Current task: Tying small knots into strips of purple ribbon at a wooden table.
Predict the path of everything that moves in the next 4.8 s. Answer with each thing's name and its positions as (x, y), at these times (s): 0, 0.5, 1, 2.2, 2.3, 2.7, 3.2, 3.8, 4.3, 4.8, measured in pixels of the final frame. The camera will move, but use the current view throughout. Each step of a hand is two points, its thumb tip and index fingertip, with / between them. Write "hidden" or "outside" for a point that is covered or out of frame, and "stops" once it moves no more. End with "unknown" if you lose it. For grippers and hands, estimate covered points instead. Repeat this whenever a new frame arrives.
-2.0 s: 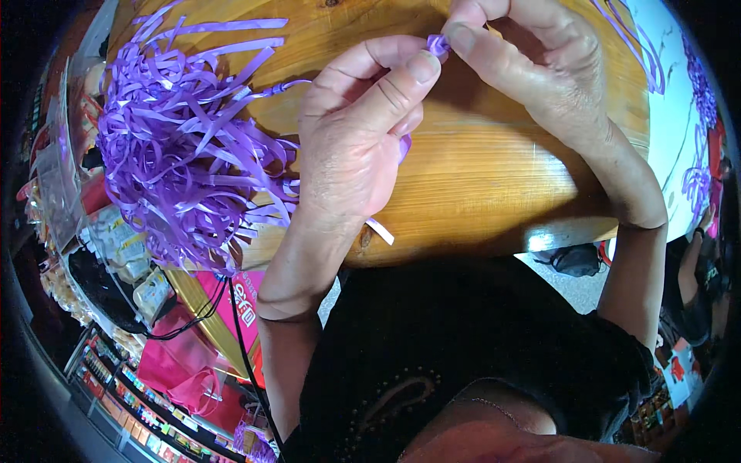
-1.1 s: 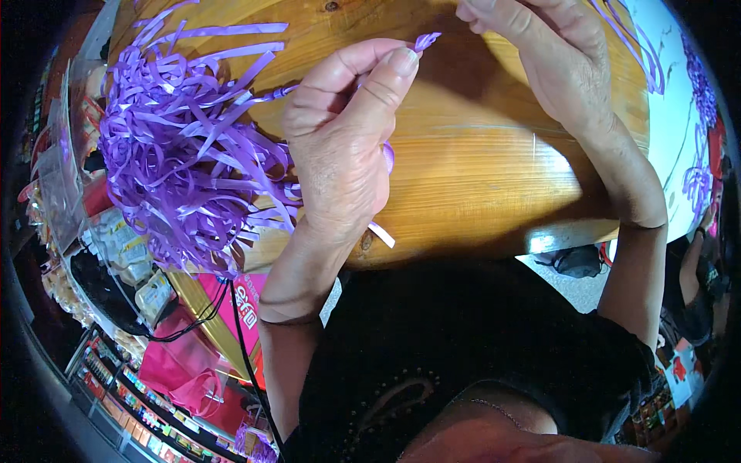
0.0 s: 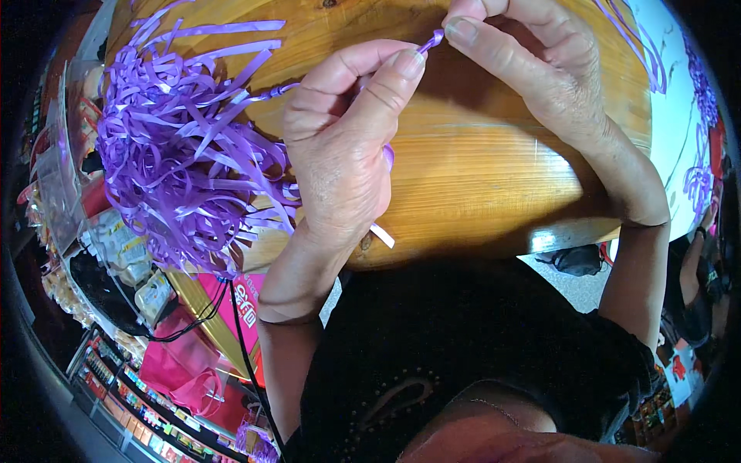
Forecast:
purple ribbon strip: (431, 43) (429, 41) (436, 54) (428, 50) (399, 54) (356, 145) (384, 174) (334, 267) (293, 293) (289, 222)
left hand: (412, 67)/(410, 45) (407, 61)/(404, 46) (414, 67)/(412, 57) (302, 137)/(296, 121) (296, 140)/(292, 126) (330, 169)/(329, 154) (317, 198)/(311, 170) (344, 265)/(328, 256) (181, 317)/(178, 314) (140, 310)/(142, 304)
right hand: (459, 39)/(454, 32) (564, 50)/(537, 10) (492, 81)/(484, 46) unknown

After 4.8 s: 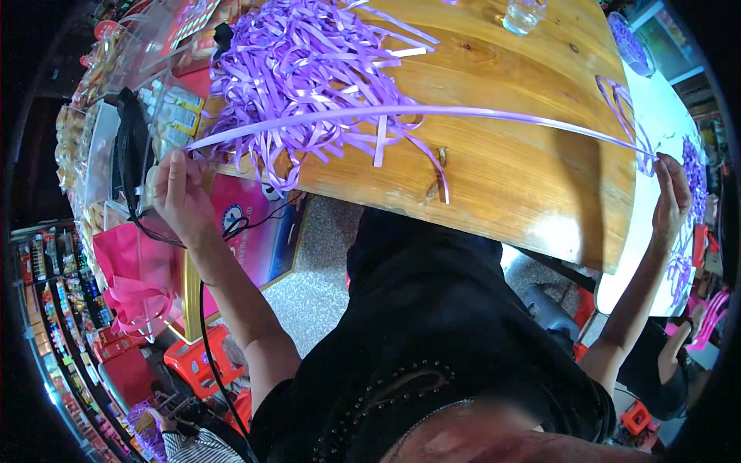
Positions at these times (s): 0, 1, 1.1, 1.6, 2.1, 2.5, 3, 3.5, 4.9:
purple ribbon strip: (434, 110) (477, 134) (478, 133) (488, 132) (501, 128) (500, 127) (501, 125) (508, 116) (510, 121)
left hand: (177, 153)/(184, 150) (341, 66)/(359, 67) (380, 76)/(387, 66) (468, 102)/(471, 89) (497, 114)/(500, 100) (498, 111)/(497, 101) (497, 117)/(497, 105) (494, 124)/(498, 110) (493, 124)/(494, 111)
right hand: (661, 167)/(661, 155) (653, 105)/(641, 84) (632, 94)/(618, 72) (531, 104)/(521, 77) (530, 112)/(522, 95) (525, 116)/(520, 95) (522, 121)/(521, 100) (526, 125)/(526, 105) (519, 132)/(517, 102)

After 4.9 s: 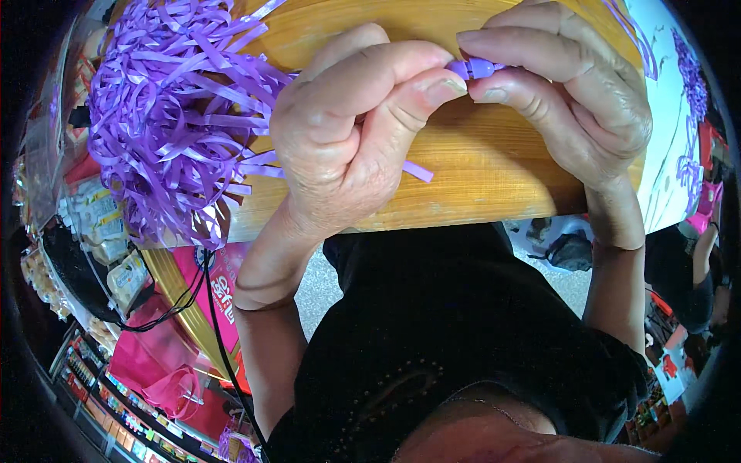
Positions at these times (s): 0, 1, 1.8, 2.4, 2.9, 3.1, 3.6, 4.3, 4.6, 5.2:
purple ribbon strip: (475, 69) (476, 92) (476, 118) (487, 139) (478, 81) (456, 78) (494, 112) hidden hidden hidden
left hand: (441, 85)/(437, 59) (455, 115)/(449, 78) (462, 140)/(450, 106) (460, 164)/(466, 124) (445, 98)/(433, 66) (448, 107)/(437, 72) (325, 31)/(332, 17) (431, 62)/(436, 40) (457, 58)/(451, 48) (470, 109)/(463, 105)
right hand: (497, 88)/(480, 29) (498, 110)/(493, 62) (484, 125)/(495, 87) (484, 167)/(487, 132) (503, 102)/(470, 47) (479, 119)/(445, 32) unknown

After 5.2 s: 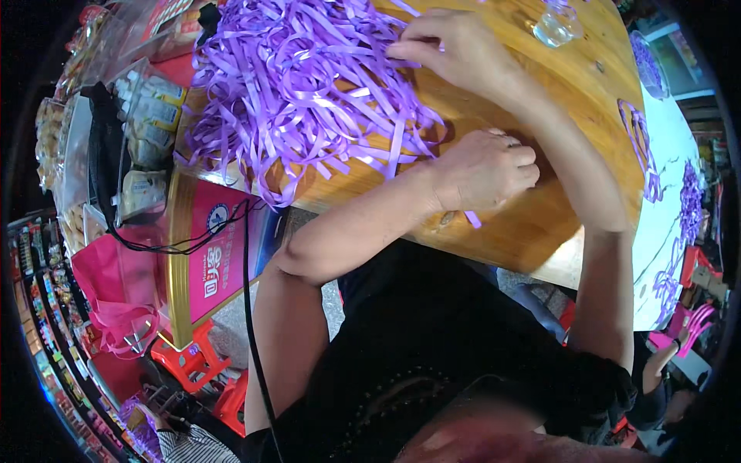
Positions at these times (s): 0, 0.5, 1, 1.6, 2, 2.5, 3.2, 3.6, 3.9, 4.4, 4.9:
purple ribbon strip: (472, 219) (444, 88) (472, 73) (377, 31) (442, 15) (510, 64) (535, 117) (535, 111) (523, 115) (538, 108) (510, 94)
left hand: (519, 184)/(516, 180) (525, 184)/(534, 172) (418, 41)/(430, 13) (185, 41)/(202, 42) (214, 39)/(210, 19) (445, 52)/(457, 38) (537, 114)/(532, 107) (551, 119)/(547, 103) (532, 128)/(529, 118) (564, 119)/(559, 104) (521, 53)/(518, 52)
right hand: (400, 58)/(416, 49) (426, 39)/(422, 38) (481, 71)/(472, 68) (459, 62)/(448, 66) (454, 26)/(437, 17) (564, 81)/(547, 68) (570, 125)/(564, 105) (569, 118)/(563, 107) (572, 116)/(567, 110) (569, 115)/(566, 99) (584, 19)/(584, 13)

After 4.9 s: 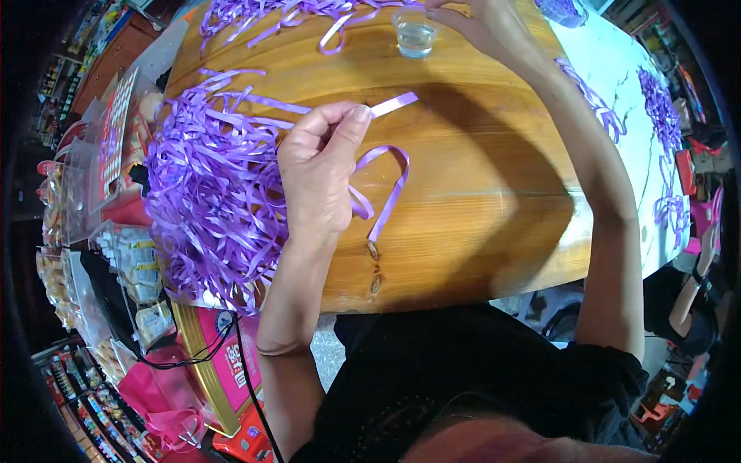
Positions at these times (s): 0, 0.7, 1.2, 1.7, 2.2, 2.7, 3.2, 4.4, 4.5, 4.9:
purple ribbon strip: (376, 153) (356, 161) (370, 156) (370, 156) (371, 156) (375, 153) (394, 156) stops
left hand: (359, 111)/(361, 108) (340, 111)/(341, 110) (362, 109)/(362, 107) (374, 112)/(373, 107) (356, 113)/(349, 102) (373, 118)/(367, 105) (384, 121)/(377, 114) (384, 131)/(384, 124) (383, 126)/(381, 123) (378, 125)/(373, 123)
right hand: (434, 4)/outside (411, 16)/(414, 9) (408, 99)/(401, 93) (413, 134)/(401, 127) (419, 109)/(382, 96) (403, 113)/(377, 94) (401, 116)/(404, 93) (409, 128)/(413, 108) (409, 134)/(411, 117) (404, 134)/(399, 111)

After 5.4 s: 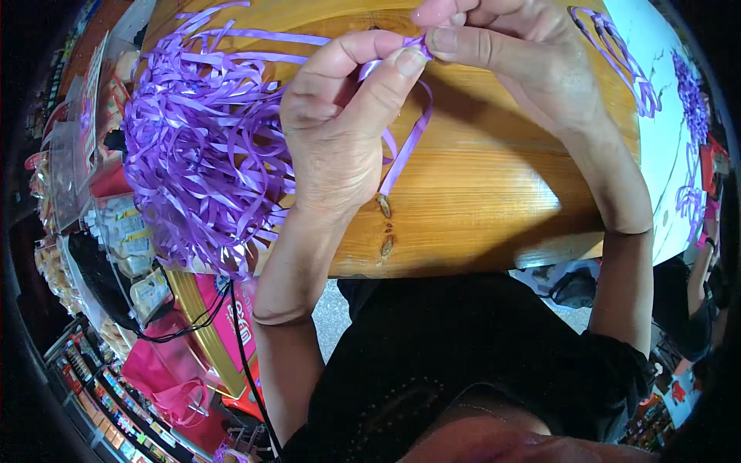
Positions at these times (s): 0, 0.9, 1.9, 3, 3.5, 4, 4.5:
purple ribbon strip: (425, 90) (422, 90) (427, 92) (422, 88) (418, 89) (381, 88) (375, 140)
left hand: (405, 58)/(400, 43) (408, 63)/(400, 42) (404, 58)/(407, 41) (411, 58)/(407, 42) (408, 70)/(403, 58) (375, 49)/(369, 37) (236, 25)/(294, 2)
right hand: (450, 33)/(431, 14) (431, 41)/(426, 24) (426, 43)/(414, 21) (527, 95)/(518, 76) (463, 65)/(443, 40) (464, 23)/outside (405, 163)/(365, 129)

